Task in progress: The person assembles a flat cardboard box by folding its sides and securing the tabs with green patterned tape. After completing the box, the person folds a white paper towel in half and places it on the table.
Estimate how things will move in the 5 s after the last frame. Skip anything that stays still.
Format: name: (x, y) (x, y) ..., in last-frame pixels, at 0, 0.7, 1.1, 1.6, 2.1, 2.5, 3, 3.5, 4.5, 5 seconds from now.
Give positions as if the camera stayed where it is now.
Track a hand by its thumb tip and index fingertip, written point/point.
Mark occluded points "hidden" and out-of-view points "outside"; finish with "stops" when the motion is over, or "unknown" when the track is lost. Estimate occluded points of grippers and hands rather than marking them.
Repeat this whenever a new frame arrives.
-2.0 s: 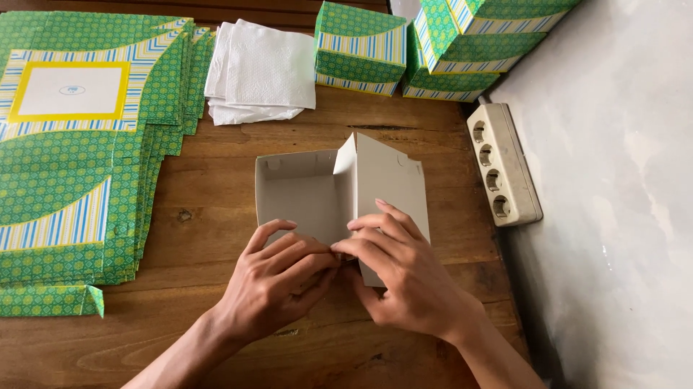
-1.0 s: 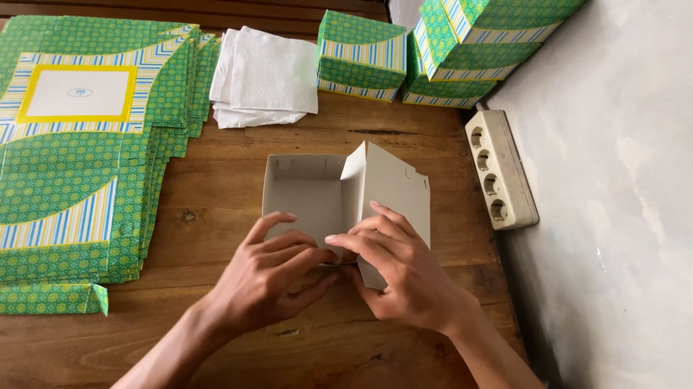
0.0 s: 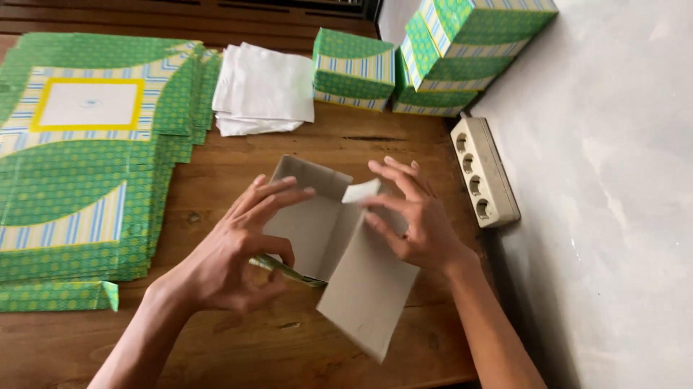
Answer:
green patterned cardboard box with white interior: (336, 243) (303, 253) (314, 216) (314, 206) (317, 198) (318, 199) (316, 196) (307, 201) (303, 203) (300, 205)
left hand: (279, 276)/(286, 276) (275, 211)/(270, 188) (339, 293)/(338, 252) (315, 277)/(313, 272) (316, 250)/(313, 253) (316, 249)/(313, 251) (316, 244)/(313, 249) (318, 250)/(322, 250) (314, 253)/(321, 245) (311, 254)/(318, 245)
right hand: (367, 219)/(359, 207) (387, 243)/(350, 229) (365, 246)/(363, 248) (366, 261)/(367, 261) (377, 262)/(372, 264) (383, 261)/(377, 264) (387, 246)/(376, 248) (327, 273)/(327, 277) (329, 270)/(321, 272) (330, 266)/(318, 267)

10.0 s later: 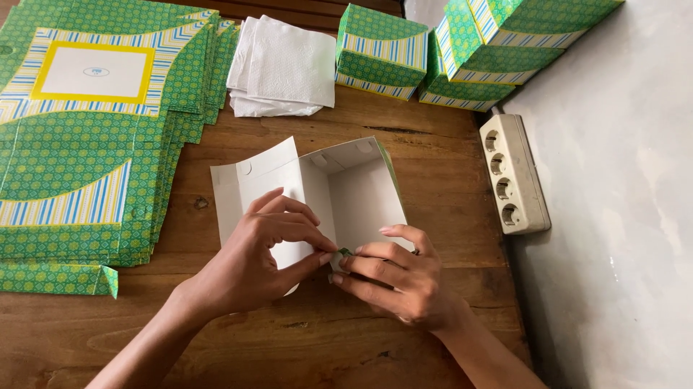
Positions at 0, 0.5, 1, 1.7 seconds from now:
left hand: (330, 261)/(333, 255) (346, 268)/(341, 263) (350, 281)/(346, 248) (342, 274)/(350, 255)
right hand: (346, 275)/(335, 278) (347, 260)/(350, 261) (363, 261)/(360, 255) (357, 265)/(356, 264)

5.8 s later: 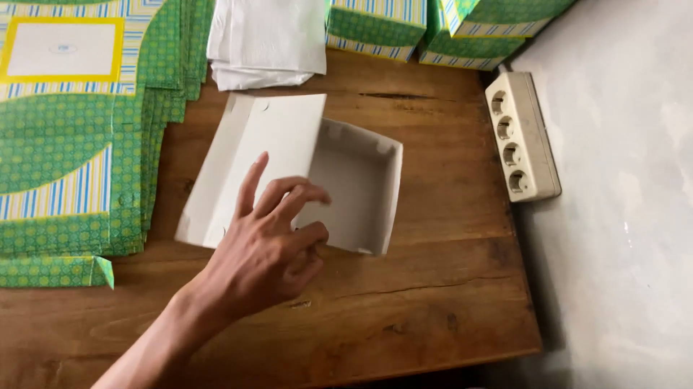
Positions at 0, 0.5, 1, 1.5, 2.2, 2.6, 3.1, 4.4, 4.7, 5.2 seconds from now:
green patterned cardboard box with white interior: (309, 178) (352, 219) (343, 212) (360, 197) (355, 211) (354, 228) (346, 229) (370, 236) (363, 228) (358, 223)
left hand: (314, 248)/(314, 246) (291, 267)/(321, 227) (288, 191)/(258, 152) (331, 169)/(323, 125) (426, 212)/(395, 178) (412, 204)/(409, 199) (415, 214)/(414, 200) (410, 218)/(414, 205) (407, 211)/(410, 188) (401, 202)/(409, 195)
right hand: outside/(391, 359) (393, 141)/(402, 125) (398, 170)/(425, 111) (428, 157)/(428, 133) (436, 180)/(426, 171) (452, 183)/(444, 165) (436, 189)/(429, 185) (436, 209)/(431, 196) (422, 192)/(424, 177) (419, 188)/(429, 186)

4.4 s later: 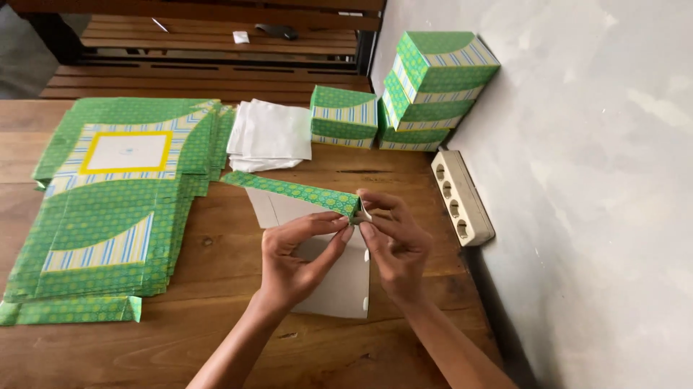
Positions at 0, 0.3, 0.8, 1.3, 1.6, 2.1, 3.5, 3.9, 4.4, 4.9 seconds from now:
green patterned cardboard box with white interior: (321, 244) (318, 243) (315, 240) (316, 240) (315, 240) (313, 240) (311, 239) (308, 241) (311, 221) (333, 221)
left hand: (347, 233)/(348, 223) (346, 229)/(345, 213) (343, 225)/(345, 217) (343, 221)/(345, 213) (347, 221)/(344, 214) (346, 222)/(346, 215) (346, 223)/(344, 217) (343, 224)/(333, 219) (314, 210)/(313, 205) (284, 197)/(275, 180)
right hand: (361, 224)/(356, 215) (359, 219)/(357, 208) (356, 216)/(363, 215) (352, 218)/(357, 216) (362, 215)/(359, 207) (354, 216)/(356, 213) (351, 219)/(352, 212) (338, 231)/(354, 207) (359, 215)/(375, 184) (393, 193)/(409, 160)

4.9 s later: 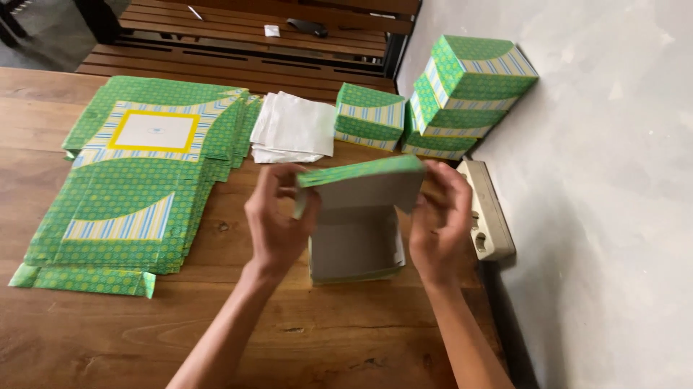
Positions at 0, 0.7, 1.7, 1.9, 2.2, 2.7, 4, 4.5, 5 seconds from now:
green patterned cardboard box with white interior: (355, 218) (380, 242) (393, 245) (397, 242) (393, 236) (392, 231) (409, 227) (406, 226) (361, 232)
left hand: (309, 190)/(302, 171) (358, 228)/(364, 219) (371, 233)/(376, 226) (377, 232)/(371, 219) (374, 229)/(370, 221) (371, 222)/(364, 217) (369, 219)/(370, 213) (358, 205)/(359, 202) (312, 183)/(311, 177)
right hand: (419, 197)/(440, 164) (386, 237)/(374, 242) (410, 221)/(408, 226) (408, 212)/(408, 212) (385, 219)/(389, 217) (383, 219)/(387, 215) (377, 218)/(378, 215) (384, 226)/(371, 215) (409, 210)/(408, 188)

